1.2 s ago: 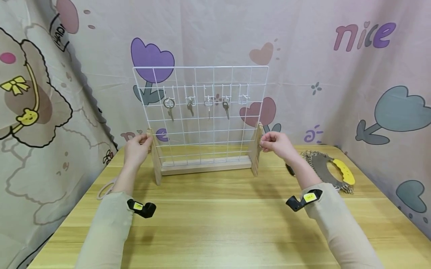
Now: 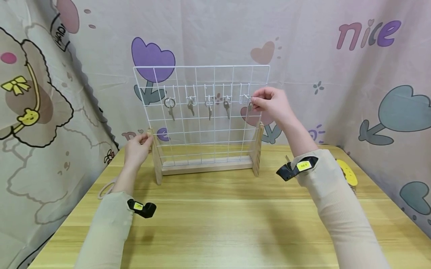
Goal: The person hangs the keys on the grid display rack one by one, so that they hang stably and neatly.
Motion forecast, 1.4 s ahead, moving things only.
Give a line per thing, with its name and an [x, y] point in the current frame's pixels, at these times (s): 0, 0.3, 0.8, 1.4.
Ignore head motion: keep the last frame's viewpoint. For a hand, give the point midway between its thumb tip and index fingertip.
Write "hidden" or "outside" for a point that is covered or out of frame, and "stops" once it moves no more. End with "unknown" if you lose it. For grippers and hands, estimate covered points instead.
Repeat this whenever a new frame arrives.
right hand: [248, 99] [247, 96] [246, 99] [253, 121]

